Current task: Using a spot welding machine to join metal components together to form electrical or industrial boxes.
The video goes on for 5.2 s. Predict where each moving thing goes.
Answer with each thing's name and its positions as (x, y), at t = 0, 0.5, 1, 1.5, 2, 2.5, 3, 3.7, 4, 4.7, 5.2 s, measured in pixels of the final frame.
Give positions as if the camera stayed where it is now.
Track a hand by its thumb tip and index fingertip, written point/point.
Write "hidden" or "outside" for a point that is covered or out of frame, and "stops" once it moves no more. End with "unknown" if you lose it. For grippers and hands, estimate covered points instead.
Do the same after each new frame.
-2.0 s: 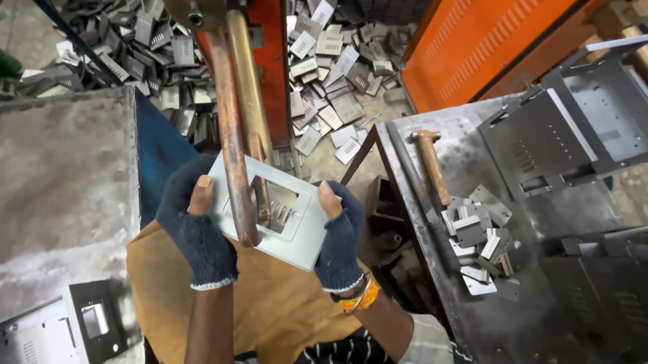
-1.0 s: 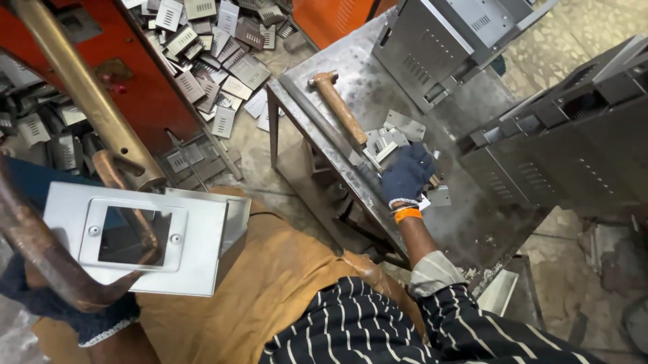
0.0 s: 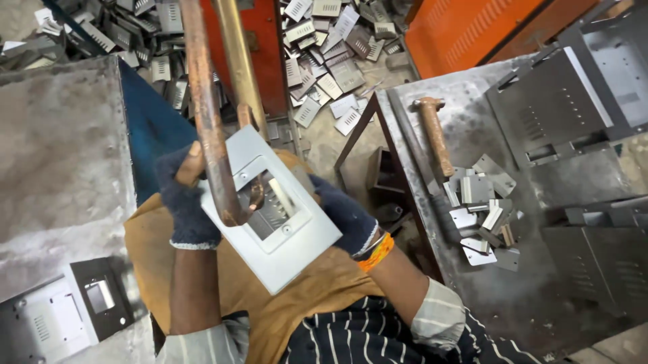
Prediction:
grey sheet-metal box with window cutout: (271, 209) (287, 208) (291, 204) (291, 206) (291, 210) (293, 208) (297, 215) (266, 186) (249, 185) (248, 187) (248, 192)
small bent metal bracket: hidden (277, 201) (275, 202) (276, 203) (276, 207) (277, 205) (282, 210) (267, 191) (257, 192) (262, 194) (265, 196)
left hand: (193, 149)/(204, 160) (235, 161)/(223, 157) (235, 168)/(216, 155) (226, 173)/(208, 155) (231, 175)/(221, 164) (241, 176)/(230, 169) (266, 203)/(225, 171) (172, 186)/(190, 151) (268, 244)/(235, 189) (246, 239)/(243, 203) (175, 188)/(196, 170)
right hand: (308, 193)/(293, 177) (276, 215)/(265, 208) (274, 220)/(262, 210) (274, 218)/(262, 206) (273, 224)/(261, 214) (273, 222)/(262, 206) (277, 232)/(268, 216) (316, 175)/(310, 169) (285, 167)/(281, 165) (291, 169)/(280, 163) (297, 177)/(290, 170)

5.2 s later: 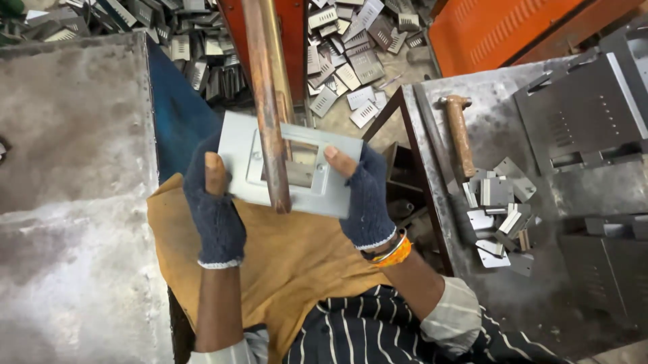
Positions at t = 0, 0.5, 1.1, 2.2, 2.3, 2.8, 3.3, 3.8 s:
grey sheet-metal box with window cutout: (290, 166) (322, 175) (281, 269) (86, 267) (113, 244) stops
grey sheet-metal box with window cutout: (630, 86) (630, 86) (630, 86) (630, 86) (630, 86) (630, 86) (646, 77) (576, 124)
small bent metal bracket: (299, 174) (307, 179) (284, 261) hidden hidden hidden hidden hidden
left hand: (213, 159)/(230, 145) (210, 163)/(233, 142) (236, 226)/(250, 237) (138, 240)/(148, 242) (226, 209)/(231, 208) (397, 200)/(400, 199) (402, 186)/(406, 188) (408, 148)/(429, 150)
right hand: (333, 157)/(324, 149) (350, 150)/(338, 149) (311, 229)/(310, 226) (313, 216)/(315, 208) (338, 202)/(342, 195) (553, 117)/(576, 107) (608, 77)/(611, 94) outside

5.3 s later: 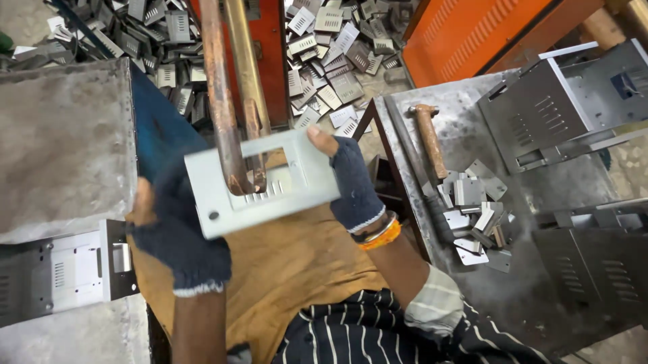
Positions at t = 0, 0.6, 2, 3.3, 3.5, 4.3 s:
grey sheet-metal box with window cutout: (263, 182) (285, 163) (291, 176) (271, 196) (270, 196) (278, 199)
small bent metal bracket: hidden hidden (397, 146) (267, 190) (266, 193) (269, 197)
left hand: (138, 185)/(188, 159) (214, 135)/(220, 127) (227, 135)/(240, 116) (208, 131)/(214, 162) (210, 130)/(217, 162) (231, 141)/(242, 147)
right hand: (314, 131)/(289, 139) (357, 153)/(346, 164) (417, 136)/(415, 130) (270, 189)/(257, 183) (271, 192)/(260, 187) (268, 206)/(257, 201)

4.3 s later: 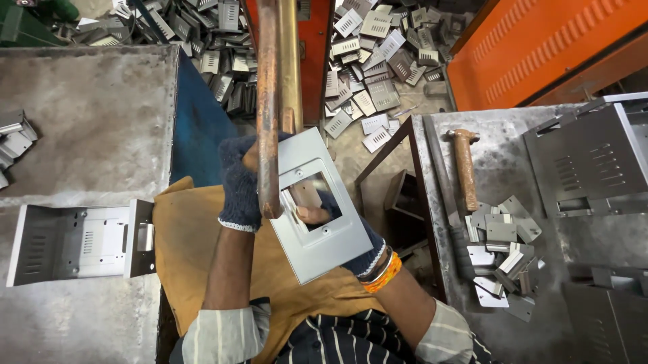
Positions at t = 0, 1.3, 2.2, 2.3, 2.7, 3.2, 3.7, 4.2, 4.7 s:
grey sheet-metal box with window cutout: (312, 204) (319, 205) (322, 206) (322, 207) (323, 207) (324, 208) (327, 213) (324, 185) (318, 176)
small bent metal bracket: (302, 200) (305, 198) (308, 199) (309, 200) (309, 200) (310, 201) (312, 206) (315, 189) (318, 180)
left hand: (274, 139)/(282, 147) (275, 147)/(282, 154) (285, 155)/(291, 146) (283, 156)/(290, 148) (284, 158)/(287, 147) (282, 157)/(283, 147) (288, 166)/(278, 154) (274, 152)/(252, 142) (234, 168)/(235, 125)
right hand: (300, 209)/(289, 202) (300, 212)/(296, 209) (304, 212)/(294, 205) (305, 212)/(297, 207) (305, 214)/(298, 201) (303, 211)/(295, 190) (308, 218)/(299, 205) (353, 187)/(332, 184) (362, 173)/(357, 164)

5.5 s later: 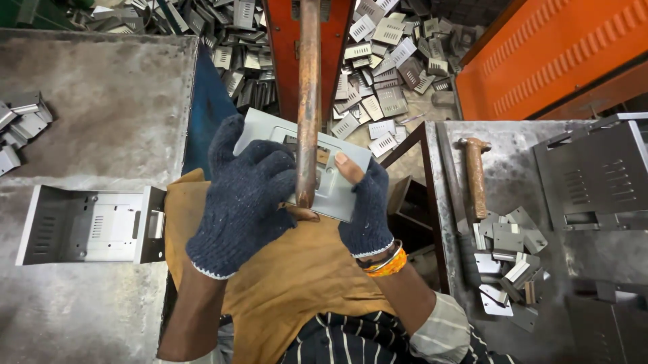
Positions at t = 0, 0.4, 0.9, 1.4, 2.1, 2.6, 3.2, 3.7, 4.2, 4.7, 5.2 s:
grey sheet-metal box with window cutout: (309, 167) (320, 165) (314, 169) (313, 174) (316, 171) (322, 176) (342, 227) (217, 238) (107, 207) hidden hidden
small bent metal bracket: hidden hidden hidden hidden (325, 180) (328, 180) (342, 229) (205, 264) (102, 209) hidden hidden
left hand: (303, 217)/(307, 183) (299, 216)/(313, 182) (309, 215)/(310, 186) (308, 222)/(314, 188) (301, 206)/(252, 129) (311, 230)/(256, 140) (216, 203)/(254, 173) (172, 236)/(178, 259) (107, 226)/(91, 233) (270, 217)/(270, 212) (418, 199)/(424, 204)
right hand: (346, 159)/(331, 152) (345, 160)/(331, 154) (343, 159)/(332, 153) (344, 166)/(332, 155) (356, 159)/(340, 153) (369, 163)/(358, 157) (397, 198)/(374, 194) (260, 262)/(276, 221) (298, 244)/(303, 224) (345, 198)/(352, 188) (587, 160)/outside

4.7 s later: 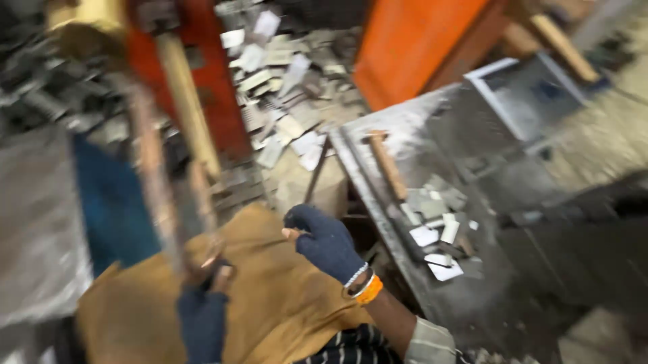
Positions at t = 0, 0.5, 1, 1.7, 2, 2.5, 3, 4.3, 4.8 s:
grey sheet-metal box with window cutout: (521, 101) (521, 101) (552, 90) (403, 208) (364, 230) (279, 266) (245, 219) (229, 220) (261, 221)
left hand: (223, 273)/(223, 268) (355, 207)/(364, 208) (337, 195)/(349, 198) (313, 205)/(347, 193) (311, 254)/(298, 243) (177, 318)/(214, 280) (157, 222)/(181, 219) (163, 199)/(165, 191) (193, 194)/(185, 184)
right hand: (286, 231)/(291, 218) (485, 123)/(525, 93) (496, 119)/(509, 107) (482, 196)/(448, 195) (470, 184)/(422, 181) (314, 210)/(308, 221) (299, 212)/(297, 190) (439, 187)/(459, 175) (345, 198)/(331, 187)

